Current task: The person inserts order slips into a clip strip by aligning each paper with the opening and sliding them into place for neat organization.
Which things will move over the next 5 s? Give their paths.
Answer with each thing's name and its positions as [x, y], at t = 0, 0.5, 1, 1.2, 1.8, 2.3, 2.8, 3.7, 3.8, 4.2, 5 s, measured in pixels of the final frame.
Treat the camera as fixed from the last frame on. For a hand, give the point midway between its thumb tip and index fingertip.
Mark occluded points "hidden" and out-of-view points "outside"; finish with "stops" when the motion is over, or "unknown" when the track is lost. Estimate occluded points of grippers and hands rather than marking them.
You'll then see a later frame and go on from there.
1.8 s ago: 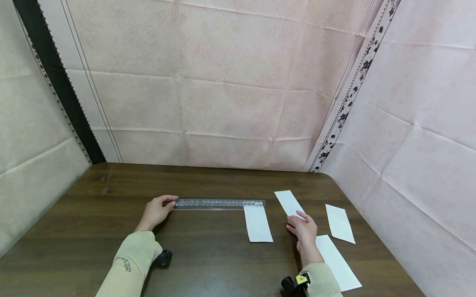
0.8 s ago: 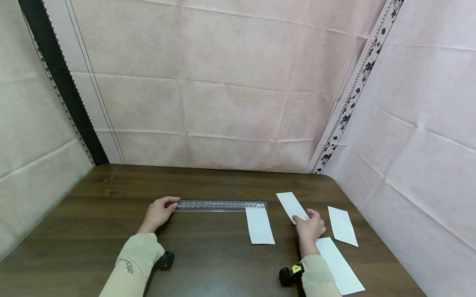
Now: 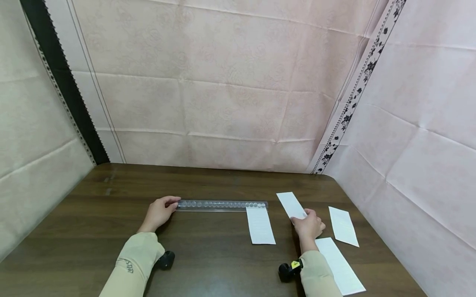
white paper order slip: [293, 207] [290, 206] [293, 206] [292, 206] [290, 209] [291, 208] [293, 204] [286, 201] [285, 201] [282, 201] [276, 200]
right hand: [297, 215] [298, 215] [298, 216] [299, 216] [294, 218] [294, 218] [294, 215] [287, 212] [286, 212] [284, 212] [279, 211]

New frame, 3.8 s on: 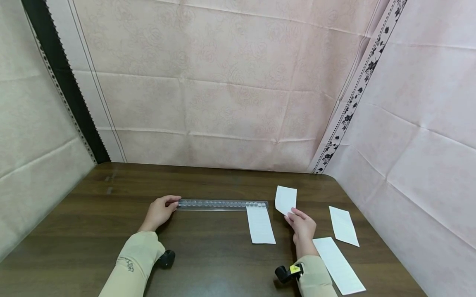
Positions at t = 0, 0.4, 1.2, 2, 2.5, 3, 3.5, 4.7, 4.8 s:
white paper order slip: [286, 200] [283, 200] [276, 200] [270, 201] [265, 201] [259, 201] [254, 201] [246, 203] [244, 204]
right hand: [286, 211] [285, 211] [279, 211] [273, 212] [269, 211] [263, 211] [258, 212] [249, 214] [248, 214]

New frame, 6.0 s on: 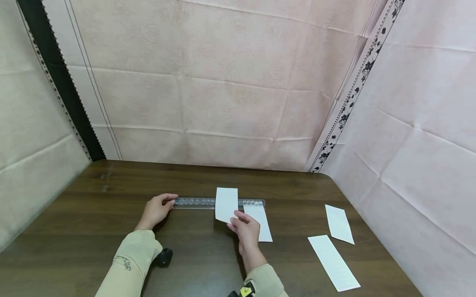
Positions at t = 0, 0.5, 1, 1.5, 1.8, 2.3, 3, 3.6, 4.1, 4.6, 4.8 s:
white paper order slip: [227, 205] [222, 206] [217, 208] [212, 210] [209, 210] [205, 212] [198, 215] [192, 218] [188, 221] [184, 223] [184, 223]
right hand: [230, 216] [226, 217] [221, 218] [215, 221] [213, 221] [209, 224] [201, 226] [195, 229] [191, 232] stops

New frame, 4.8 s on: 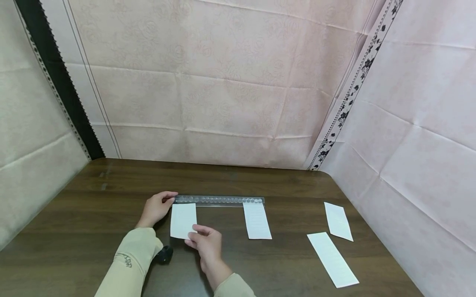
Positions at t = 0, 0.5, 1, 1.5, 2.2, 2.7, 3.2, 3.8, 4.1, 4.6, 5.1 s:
white paper order slip: [184, 221] [182, 216] [182, 215] [183, 215] [187, 214] [189, 214] [192, 215] [195, 214] [196, 214] [198, 215] [200, 215]
right hand: [187, 232] [185, 228] [185, 226] [186, 225] [189, 226] [193, 226] [195, 226] [198, 226] [200, 226] [202, 227] [204, 227]

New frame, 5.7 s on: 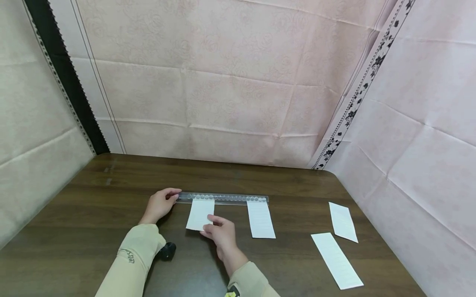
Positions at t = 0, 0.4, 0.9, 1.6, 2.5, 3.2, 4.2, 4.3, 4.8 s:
white paper order slip: [202, 213] [203, 212] [206, 213] [211, 213] [215, 212] [219, 212] stops
right hand: [203, 223] [205, 224] [208, 224] [213, 224] [218, 224] [223, 224] stops

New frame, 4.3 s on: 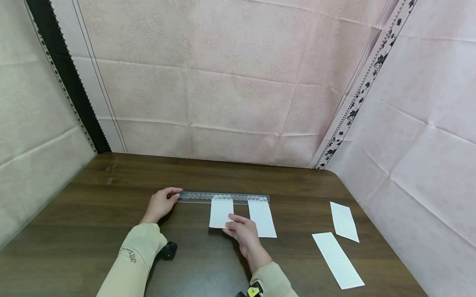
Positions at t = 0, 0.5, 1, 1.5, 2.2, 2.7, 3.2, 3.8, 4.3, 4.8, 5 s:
white paper order slip: [222, 211] [222, 212] [225, 212] [226, 211] [229, 211] [231, 211] [234, 211] [235, 211] stops
right hand: [225, 221] [226, 222] [228, 222] [229, 222] [232, 222] [234, 222] [237, 222] [238, 222] [240, 222] [241, 221] [244, 219]

